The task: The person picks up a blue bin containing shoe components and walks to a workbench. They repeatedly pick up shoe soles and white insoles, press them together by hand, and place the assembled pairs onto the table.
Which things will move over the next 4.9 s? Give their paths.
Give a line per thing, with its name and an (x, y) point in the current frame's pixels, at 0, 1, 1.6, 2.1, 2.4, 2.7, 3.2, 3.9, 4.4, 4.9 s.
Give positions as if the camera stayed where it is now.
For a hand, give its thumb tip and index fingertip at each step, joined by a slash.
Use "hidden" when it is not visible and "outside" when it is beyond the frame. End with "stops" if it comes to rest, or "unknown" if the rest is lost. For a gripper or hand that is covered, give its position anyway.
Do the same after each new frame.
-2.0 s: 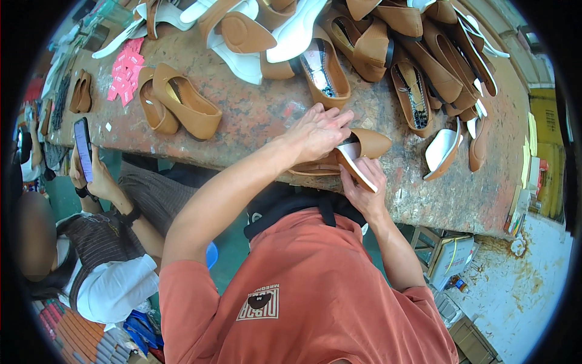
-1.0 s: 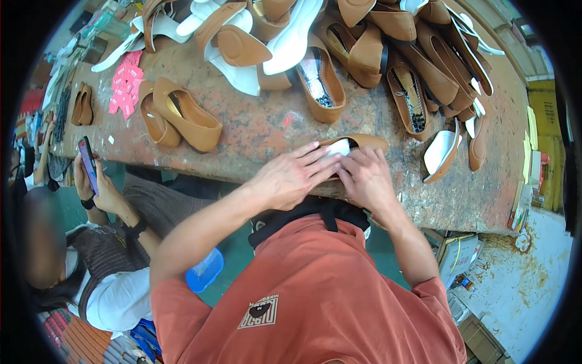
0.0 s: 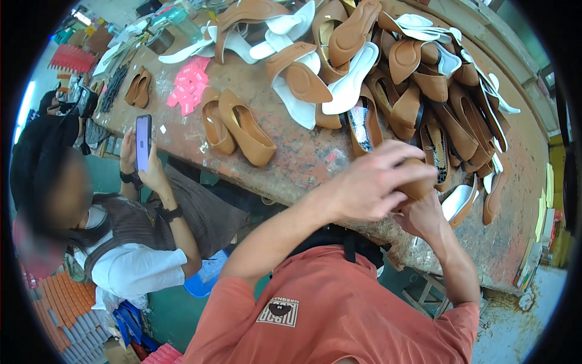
tan pointed flat shoe: (416, 179) (345, 192) (190, 109) (210, 111) stops
tan insole with white underside: hidden (340, 190) (190, 111) hidden hidden hidden hidden hidden hidden hidden
tan flat shoe with silver interior: (364, 126) (364, 126) (364, 126) (364, 126) (364, 123) (336, 168) (344, 198) (360, 201) (356, 197) (362, 199)
tan insole with white underside: (466, 206) (467, 203) (474, 197) (446, 208) (419, 221) (457, 209) (346, 198) (351, 202) (358, 197) (357, 196)
white insole: (455, 202) (455, 202) (457, 209) (465, 211) (459, 211) stops
left hand: (400, 199)/(434, 171) (304, 194)/(297, 180) (203, 129)/(196, 126) (403, 235)/(421, 217) (376, 164)/(363, 152) (322, 203)/(315, 196) (321, 215)/(321, 184) (323, 223)/(328, 199) (330, 219)/(353, 194) (324, 220)/(350, 206)
right hand: (392, 213)/(393, 192) (457, 210)/(457, 204) (473, 204)/(473, 197) (459, 196)/(459, 197) (433, 210)/(429, 198) (468, 207)/(457, 189) (357, 209)/(349, 196) (337, 210)/(331, 198) (365, 203)/(365, 178) (360, 214)/(362, 197)

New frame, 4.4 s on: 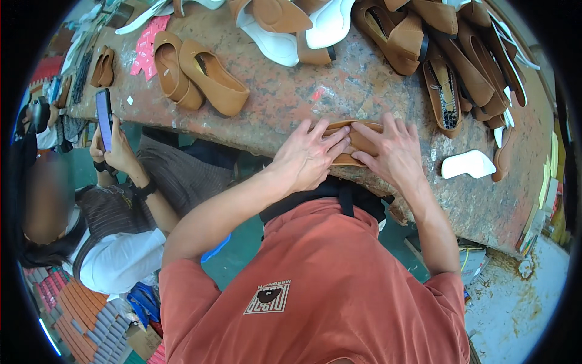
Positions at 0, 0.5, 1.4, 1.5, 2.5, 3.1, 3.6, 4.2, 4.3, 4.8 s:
tan flat shoe with silver interior: (350, 143) (358, 144) (353, 129) (354, 122) (331, 133) (309, 144) (236, 96) (214, 69) stops
tan insole with white underside: (353, 142) (352, 141) (349, 131) (348, 131) (325, 128) (273, 110) (234, 99) (213, 70) stops
tan flat shoe with gold interior: (214, 77) (214, 77) (214, 77) (214, 77) (214, 77) (213, 73) (385, 114) (353, 115) (344, 131) (345, 144)
tan insole with white underside: (331, 20) (331, 20) (331, 20) (331, 20) (331, 20) (331, 20) (331, 20) (388, 40) (413, 92) (325, 140)
left hand: (321, 169)/(347, 138) (314, 170)/(344, 153) (341, 148)/(347, 93) (353, 144)/(361, 87) (300, 140)/(310, 110) (299, 158)/(298, 140) (232, 140)/(213, 139) (325, 140)/(326, 131) (314, 152)/(314, 144) (306, 157)/(303, 126)
right hand: (363, 149)/(361, 119) (357, 162)/(358, 142) (383, 164)/(378, 135) (390, 166)/(382, 138) (328, 173)/(317, 131) (230, 103)/(236, 83) (351, 152)/(361, 156) (389, 32)/(399, 39) (406, 80)/(418, 80) (334, 150)/(322, 135)

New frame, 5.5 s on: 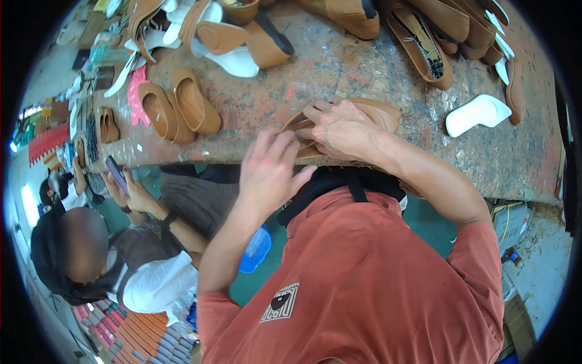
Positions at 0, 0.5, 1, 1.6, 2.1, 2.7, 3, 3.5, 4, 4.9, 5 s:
tan flat shoe with silver interior: (195, 102) (195, 102) (195, 102) (195, 102) (195, 102) (195, 102) (195, 102) (191, 107) (82, 130) (40, 181) (40, 181)
tan flat shoe with gold interior: (341, 127) (340, 126) (346, 122) (343, 131) (420, 96) (316, 125) (299, 126) (198, 92) (85, 119) (92, 108) (92, 108)
tan insole with white underside: (327, 130) (340, 125) (339, 122) hidden hidden (294, 122) (291, 129) (197, 99) hidden hidden hidden
tan insole with white underside: (233, 61) (233, 61) (233, 61) (233, 61) (233, 61) (233, 61) (233, 61) (233, 61) (233, 61) (364, 104) (384, 110)
left hand: (303, 167)/(295, 144) (316, 161)/(333, 124) (310, 159)/(329, 135) (342, 158)/(370, 133) (393, 124)/(422, 86) (286, 137)/(277, 112) (263, 149)/(253, 138) (238, 118)/(219, 119) (94, 111)/(79, 143) (302, 130)/(291, 108) (270, 56)/(265, 61)
right hand: (319, 145)/(307, 136) (354, 131)/(344, 98) (353, 142)/(352, 126) (375, 147)/(376, 87) (398, 139)/(372, 101) (295, 158)/(274, 124) (351, 131)/(339, 103) (357, 124)/(354, 115) (359, 127)/(355, 122) (350, 101)/(348, 96) (378, 115)/(392, 81)

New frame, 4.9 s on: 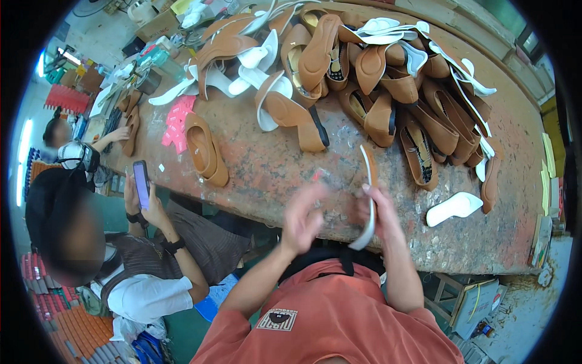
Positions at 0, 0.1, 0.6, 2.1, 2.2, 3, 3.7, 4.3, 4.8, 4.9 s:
tan insole with white underside: (368, 196) (381, 203) (382, 201) (342, 217) (344, 212) (356, 212) (325, 206) (303, 200) hidden hidden
tan flat shoe with gold interior: (310, 129) (310, 129) (345, 217) (358, 212) (358, 211) (353, 213) (387, 191) (317, 207) (137, 126) (143, 120)
left hand: (323, 207)/(318, 188) (309, 141)/(301, 141) (311, 237)/(312, 223) (324, 236)/(334, 221) (323, 237)/(338, 223) (324, 239)/(351, 216) (366, 210)/(393, 186) (297, 212)/(295, 193) (158, 129)/(142, 139) (214, 113)/(209, 111)
right hand: (359, 192)/(357, 187) (376, 206)/(392, 181) (384, 212)/(392, 200) (343, 232)/(343, 220) (346, 224)/(346, 215) (366, 228)/(375, 190) (400, 226)/(398, 212) (295, 224)/(289, 198) (368, 64)/(368, 61) (362, 68)/(362, 65)

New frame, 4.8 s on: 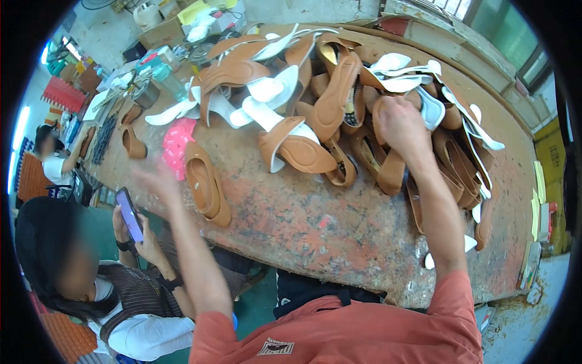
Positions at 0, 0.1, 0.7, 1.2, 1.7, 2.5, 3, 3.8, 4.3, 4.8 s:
tan flat shoe with gold interior: (338, 164) (338, 164) (336, 171) (330, 234) (346, 263) (343, 260) (357, 261) (350, 258) (348, 258) (416, 260)
tan insole with white underside: (336, 96) (336, 96) (338, 92) (400, 248) (327, 261) (340, 260) (362, 260) (352, 257) (354, 259) (334, 253)
left hand: (157, 155)/(138, 163) (219, 146)/(213, 142) (351, 191)/(337, 181) (299, 258)/(296, 254) (315, 276)/(313, 254) (314, 280)/(329, 262) (319, 273)/(344, 255) (306, 278)/(342, 266) (323, 281)/(355, 267) (400, 276)/(431, 264)
right hand: (386, 112)/(386, 108) (382, 117)/(381, 113) (337, 92)/(352, 78) (392, 253)/(411, 242) (338, 268)/(330, 258) (353, 267)/(352, 246) (362, 277)/(369, 262) (361, 277)/(380, 236) (362, 276)/(378, 238) (390, 284)/(379, 254)

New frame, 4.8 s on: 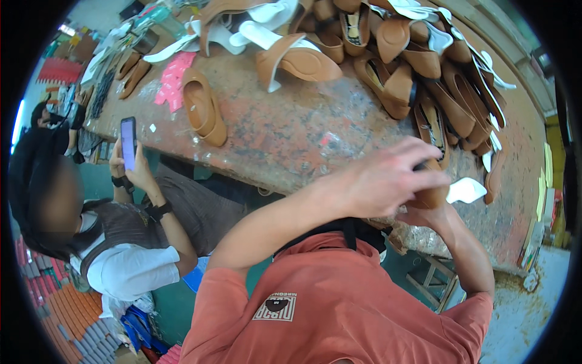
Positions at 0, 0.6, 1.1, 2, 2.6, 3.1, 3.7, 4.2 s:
tan flat shoe with gold interior: (427, 185) (329, 181) (197, 81) (130, 63) stops
tan insole with white underside: (337, 177) (309, 166) hidden hidden hidden hidden hidden hidden
tan insole with white underside: (310, 65) (310, 65) (310, 65) (333, 152) (377, 182) (384, 174) (348, 180) (323, 183)
curved tan and white insole: (274, 56) (274, 56) (274, 56) (260, 107) (276, 73) (232, 94) stops
white pointed insole: (265, 36) (265, 36) (265, 36) (327, 128) (308, 104) stops
tan flat shoe with patterned interior: hidden hidden (288, 30) (288, 30) (306, 40) (314, 69) (374, 170) (380, 170)
left hand: (411, 194)/(447, 179) (303, 180)/(299, 157) (184, 102)/(168, 107) (308, 131)/(325, 104) (313, 70)/(305, 62) (288, 108)/(287, 106) (314, 201)/(314, 177) (309, 199)/(308, 172)
right hand: (397, 216)/(385, 177) (295, 195)/(294, 160) (368, 96)/(369, 77) (350, 158)/(345, 135) (386, 199)/(401, 188) (382, 175)/(389, 165) (359, 189)/(353, 180) (329, 193)/(319, 181)

